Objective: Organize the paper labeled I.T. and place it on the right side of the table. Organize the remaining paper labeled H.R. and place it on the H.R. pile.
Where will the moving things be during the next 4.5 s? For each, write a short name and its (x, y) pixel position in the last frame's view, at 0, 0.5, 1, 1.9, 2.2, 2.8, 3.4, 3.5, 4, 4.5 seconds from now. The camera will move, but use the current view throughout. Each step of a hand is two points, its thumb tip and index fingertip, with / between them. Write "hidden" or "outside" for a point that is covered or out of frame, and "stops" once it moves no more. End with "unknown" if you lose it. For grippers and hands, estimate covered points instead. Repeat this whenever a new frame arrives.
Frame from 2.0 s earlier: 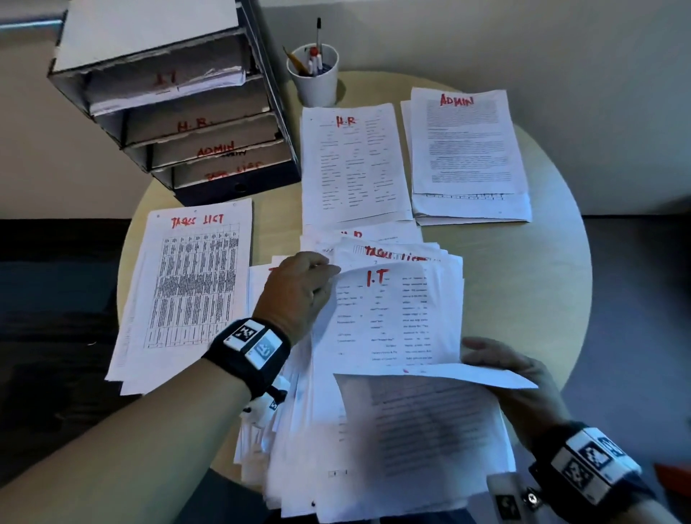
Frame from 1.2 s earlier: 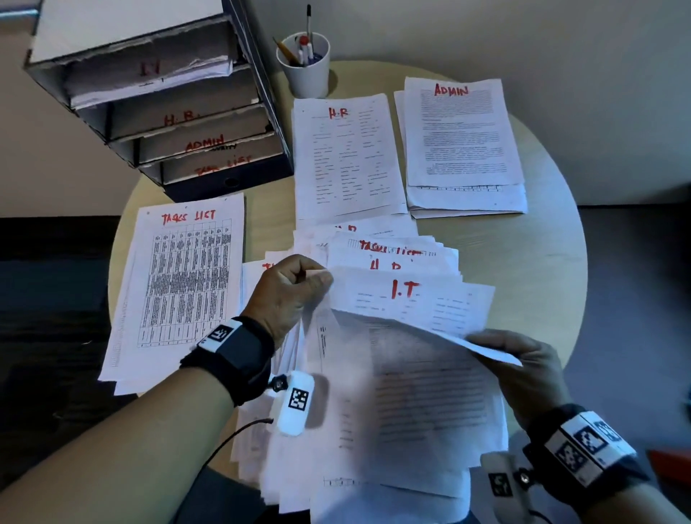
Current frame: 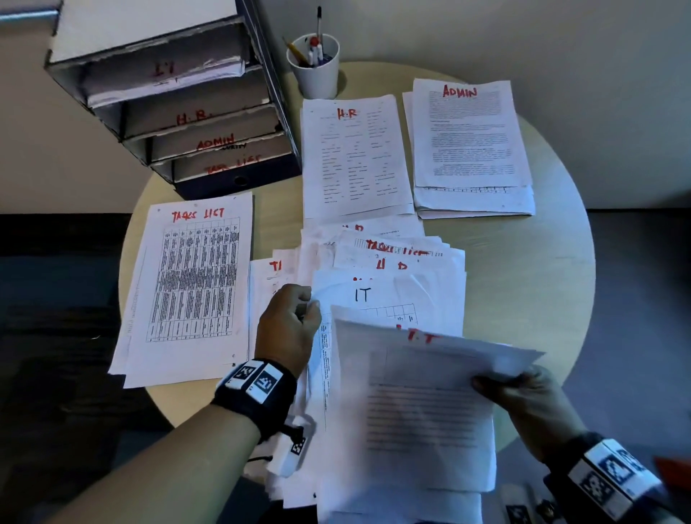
I.T. sheets: (416, 408) (412, 410) (409, 411) (430, 328) (568, 332) (521, 311) stops
H.R. sheets with word columns: hidden (370, 298) (381, 378) (381, 378) (381, 378) (381, 378) (381, 378) (379, 379) (402, 375) (480, 373)
left hand: (314, 302)/(311, 300) (336, 343)/(340, 337) (328, 322)/(335, 314) (371, 310)/(378, 286) (368, 311)/(347, 284) (350, 344)/(308, 293) (344, 314)/(333, 273) (338, 301)/(331, 281) (335, 291)/(314, 300) (313, 290)/(309, 306)

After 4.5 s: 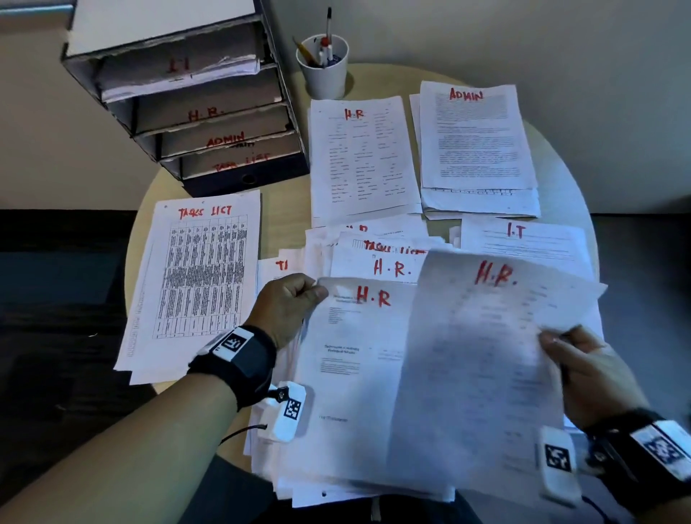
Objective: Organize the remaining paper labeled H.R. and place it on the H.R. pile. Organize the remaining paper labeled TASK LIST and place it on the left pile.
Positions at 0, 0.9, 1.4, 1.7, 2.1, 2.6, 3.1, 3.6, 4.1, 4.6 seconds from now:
H.R. sheets with word columns: (486, 373) (424, 411) (427, 399) (408, 357) (395, 340) (393, 331) (381, 286) (387, 159) (361, 164) (361, 164)
left hand: (323, 288)/(320, 304) (357, 273)/(356, 250) (343, 309)/(339, 316) (355, 319)/(349, 314) (337, 317)/(341, 302) (341, 312)/(335, 311) (320, 282)/(327, 275) (342, 324)/(333, 296) (331, 349)/(330, 319) (365, 277)/(335, 255)
right hand: (539, 332)/(537, 333) (481, 370)/(477, 353) (477, 358)/(475, 345) (455, 324)/(463, 302) (442, 327)/(447, 307) (431, 325)/(447, 299) (442, 340)/(443, 327) (435, 202)/(433, 197) (398, 168)/(426, 157) (415, 419)/(408, 369)

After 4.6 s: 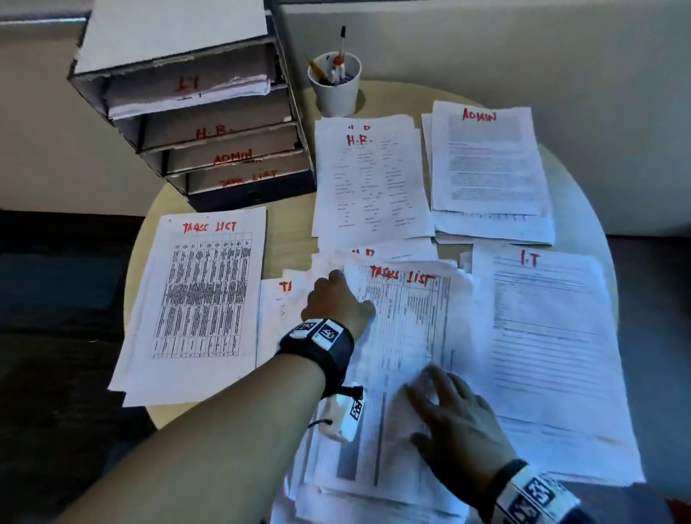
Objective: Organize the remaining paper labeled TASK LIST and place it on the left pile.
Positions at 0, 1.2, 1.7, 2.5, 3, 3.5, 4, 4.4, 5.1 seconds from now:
TASKS LIST sheets with dense table: (394, 378) (429, 437) (425, 424) (421, 428) (426, 436) (432, 436) (433, 442) (444, 453) (408, 380)
H.R. sheets with ruled table: hidden hidden hidden hidden hidden (434, 323) (377, 401) stops
left hand: (371, 303)/(340, 278) (355, 278)/(356, 264) (343, 268)/(350, 265) (376, 335)/(383, 341) (348, 288)/(353, 265) (354, 328)/(342, 333) (332, 323)/(342, 300) (336, 332)/(339, 312) (356, 347)/(357, 335)
right hand: (419, 461)/(413, 403) (486, 383)/(485, 375) (496, 369)/(489, 366) (468, 349)/(471, 341) (488, 381)/(491, 349) (491, 399)/(489, 390) (488, 429)/(496, 415) (521, 444)/(518, 425) (467, 336)/(481, 313)

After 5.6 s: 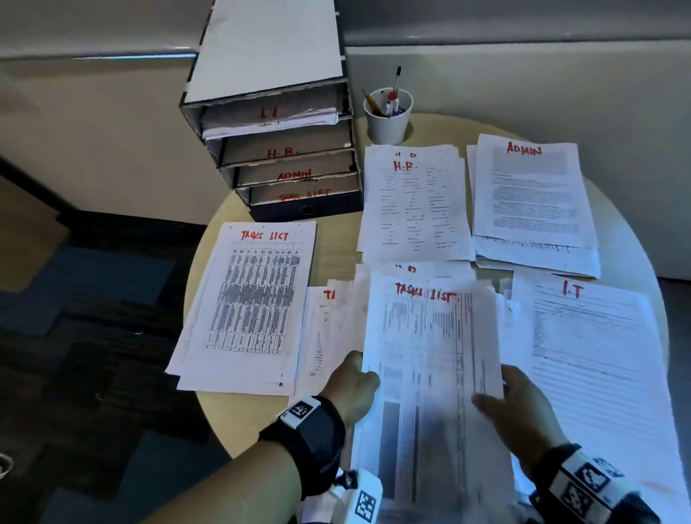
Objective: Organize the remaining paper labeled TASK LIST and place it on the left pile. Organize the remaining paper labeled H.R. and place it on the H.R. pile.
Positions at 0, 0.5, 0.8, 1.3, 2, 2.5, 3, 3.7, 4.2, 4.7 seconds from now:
TASKS LIST sheets with dense table: (432, 400) (250, 297) (248, 311) (254, 307) stops
H.R. sheets with ruled table: (413, 409) (413, 409) (413, 409) (413, 409) (458, 453) (448, 446) (432, 433) (438, 457) (438, 450) (438, 442)
left hand: (375, 375)/(378, 366) (201, 312)/(208, 308) (202, 308)/(193, 296) (405, 331)/(403, 294) (394, 350)/(387, 350) (387, 307)/(397, 305) (396, 328)/(381, 326) (377, 367)/(397, 357) (367, 341)/(374, 317) (381, 354)/(378, 353)
right hand: (474, 396)/(480, 377) (405, 367)/(409, 340) (430, 466)/(422, 419) (431, 447)/(416, 406) (505, 396)/(505, 387) (519, 382)/(513, 380) (520, 352)/(510, 348) (505, 403)/(508, 399) unknown

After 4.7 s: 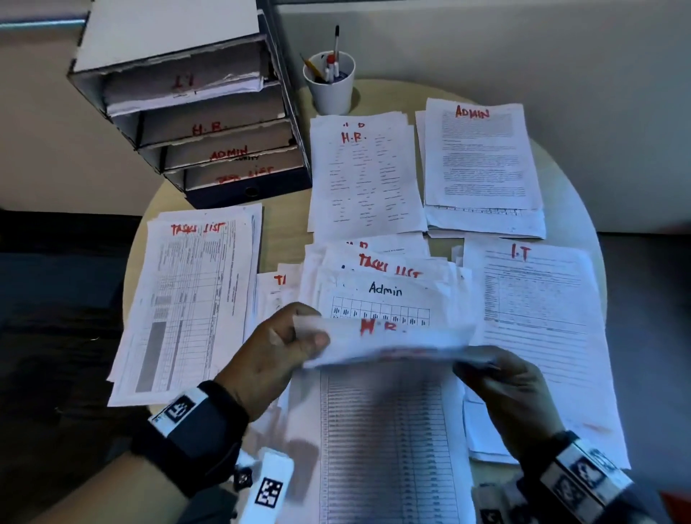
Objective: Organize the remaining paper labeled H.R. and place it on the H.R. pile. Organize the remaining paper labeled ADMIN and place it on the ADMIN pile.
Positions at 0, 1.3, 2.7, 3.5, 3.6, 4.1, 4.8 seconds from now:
H.R. sheets with ruled table: (383, 421) (387, 209) (363, 183) stops
Admin sheets with table: (383, 303) (383, 303) (377, 400) (393, 423) (402, 426) (412, 437) (404, 448)
left hand: (325, 338)/(322, 337) (322, 287)/(316, 270) (346, 297)/(343, 294) (335, 316)/(355, 305) (331, 320)/(357, 308) (345, 333)/(360, 330) (349, 287)/(352, 268)
right hand: (451, 369)/(449, 357) (435, 243)/(429, 239) (404, 413)/(393, 385) (475, 380)/(473, 378) (473, 387)/(476, 385) (463, 363)/(479, 325) (477, 390)/(475, 385)

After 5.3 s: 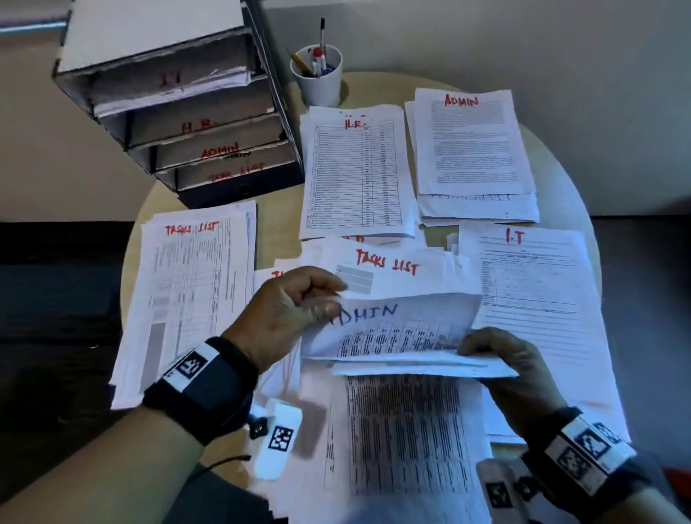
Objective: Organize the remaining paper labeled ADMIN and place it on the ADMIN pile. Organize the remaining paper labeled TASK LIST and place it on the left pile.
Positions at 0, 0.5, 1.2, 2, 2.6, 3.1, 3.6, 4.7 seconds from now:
Admin sheets with table: (402, 416) (388, 378) (448, 220) (462, 156) stops
TASKS LIST sheets with three gray blocks: (387, 270) (387, 270) (387, 270) (387, 270) (387, 270) (352, 389) (455, 346) (413, 445)
left hand: (336, 306)/(339, 288) (342, 321)/(344, 311) (351, 297)/(335, 267) (336, 331)/(325, 303) (321, 287)/(325, 275) (332, 285)/(303, 301) (298, 275)/(300, 281) (307, 296)/(305, 282)
right hand: (463, 373)/(465, 364) (431, 322)/(452, 286) (506, 252)/(500, 256) (454, 233)/(460, 224) (394, 408)/(378, 356) (432, 327)/(454, 302) (543, 314)/(531, 308) (484, 378)/(478, 370)

